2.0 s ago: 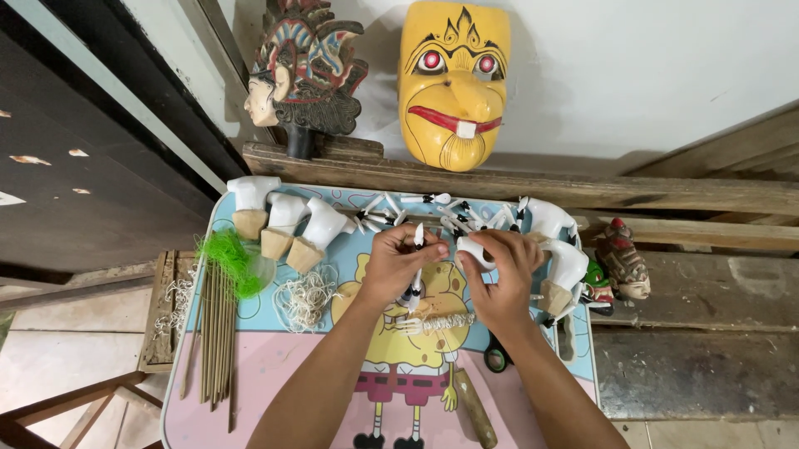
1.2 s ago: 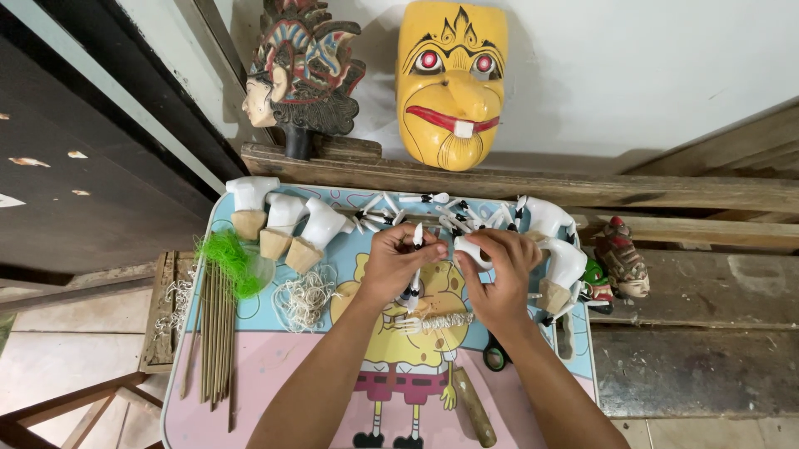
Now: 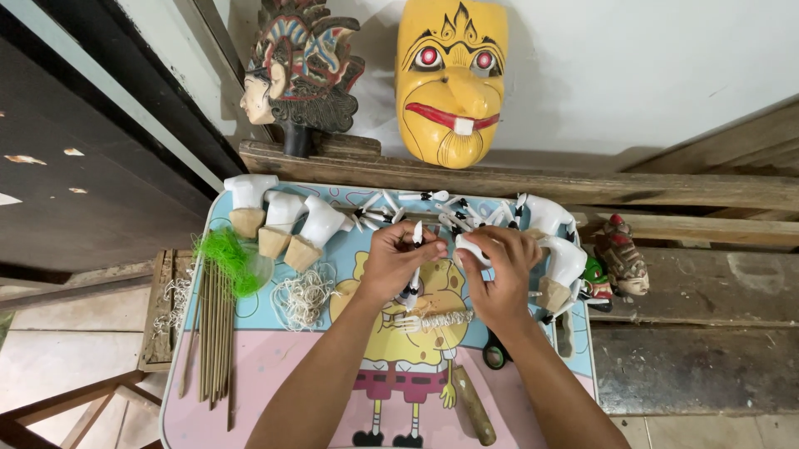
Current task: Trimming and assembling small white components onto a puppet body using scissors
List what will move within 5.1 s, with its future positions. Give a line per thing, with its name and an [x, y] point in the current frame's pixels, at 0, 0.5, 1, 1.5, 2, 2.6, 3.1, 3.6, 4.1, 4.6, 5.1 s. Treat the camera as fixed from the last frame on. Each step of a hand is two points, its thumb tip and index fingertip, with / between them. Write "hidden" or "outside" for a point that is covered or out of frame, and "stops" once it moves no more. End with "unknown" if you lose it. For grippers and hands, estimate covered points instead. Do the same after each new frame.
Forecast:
right hand: [457, 247]/[462, 233] [457, 248]/[462, 232] [457, 248]/[453, 234] [455, 250]/[451, 239] [461, 248]/[452, 239] [459, 250]/[453, 234] [460, 248]/[452, 240] [456, 250]/[462, 230] [458, 249]/[447, 241] [460, 248]/[449, 238] [456, 251]/[454, 231]

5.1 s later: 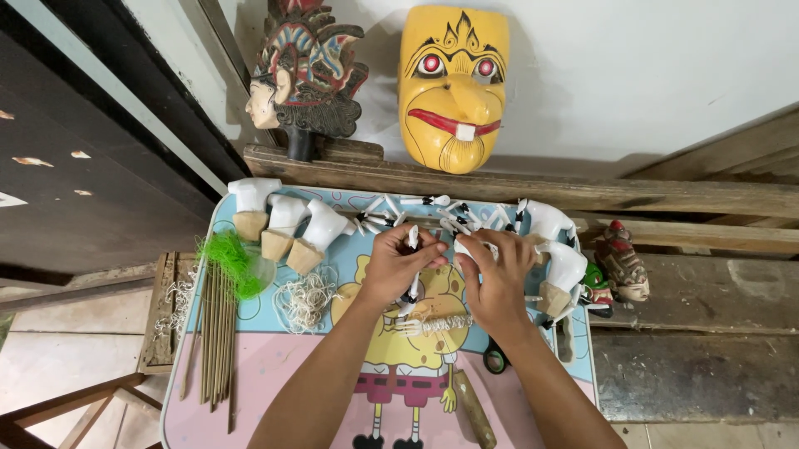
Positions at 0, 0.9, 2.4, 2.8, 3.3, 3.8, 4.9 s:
left hand: [443, 246]/[435, 245] [443, 246]/[438, 244] [445, 258]/[441, 252] [447, 257]/[441, 250] [448, 251]/[452, 245] [445, 251]/[447, 248] [442, 251]/[445, 250]

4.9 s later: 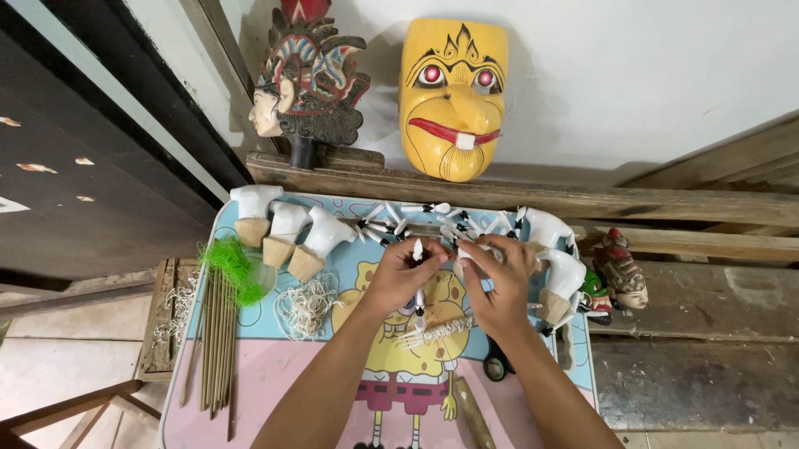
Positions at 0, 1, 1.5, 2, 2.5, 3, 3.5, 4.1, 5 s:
right hand: [464, 257]/[457, 241] [463, 261]/[476, 246] [463, 256]/[475, 246] [469, 253]/[484, 241] [463, 262]/[476, 249] [461, 263]/[472, 250] stops

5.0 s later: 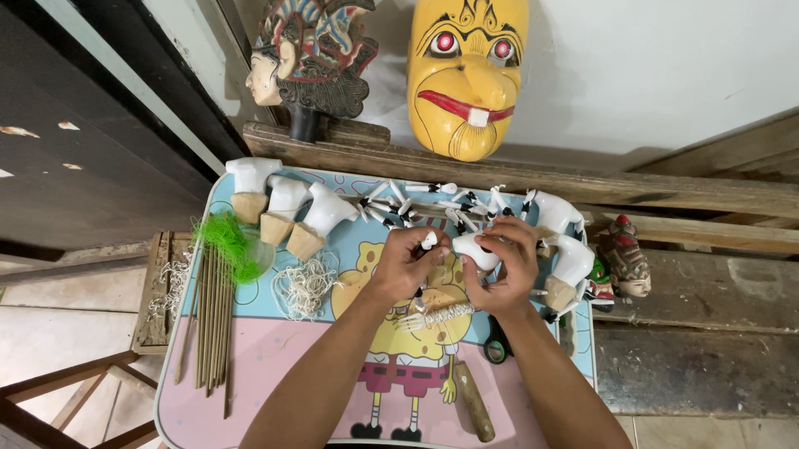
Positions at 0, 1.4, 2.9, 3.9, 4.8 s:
left hand: [448, 252]/[447, 252] [444, 246]/[444, 242] [452, 242]/[451, 227] [447, 238]/[448, 230] [448, 246]/[447, 235]

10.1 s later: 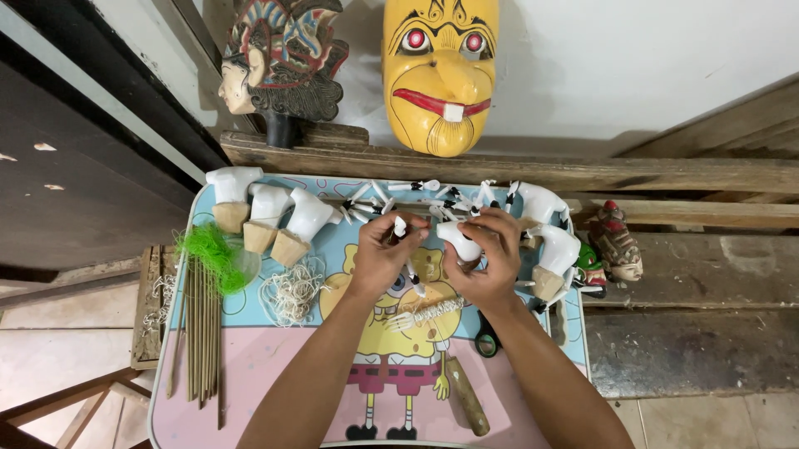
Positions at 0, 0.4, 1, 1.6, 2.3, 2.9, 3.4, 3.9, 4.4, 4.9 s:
left hand: [428, 234]/[425, 225] [429, 233]/[423, 226] [431, 235]/[424, 229] [429, 234]/[431, 230] [428, 230]/[423, 223] [429, 230]/[423, 225] [434, 229]/[428, 224] [438, 244]/[428, 233] [438, 240]/[429, 230] [447, 254]/[437, 242]
right hand: [448, 238]/[459, 225] [447, 238]/[458, 225] [447, 239]/[457, 225] [447, 238]/[468, 219] [439, 242]/[475, 233] [439, 241]/[470, 234] [439, 241]/[472, 233] [438, 239]/[465, 232] [464, 235]/[463, 232] [471, 246]/[473, 243]

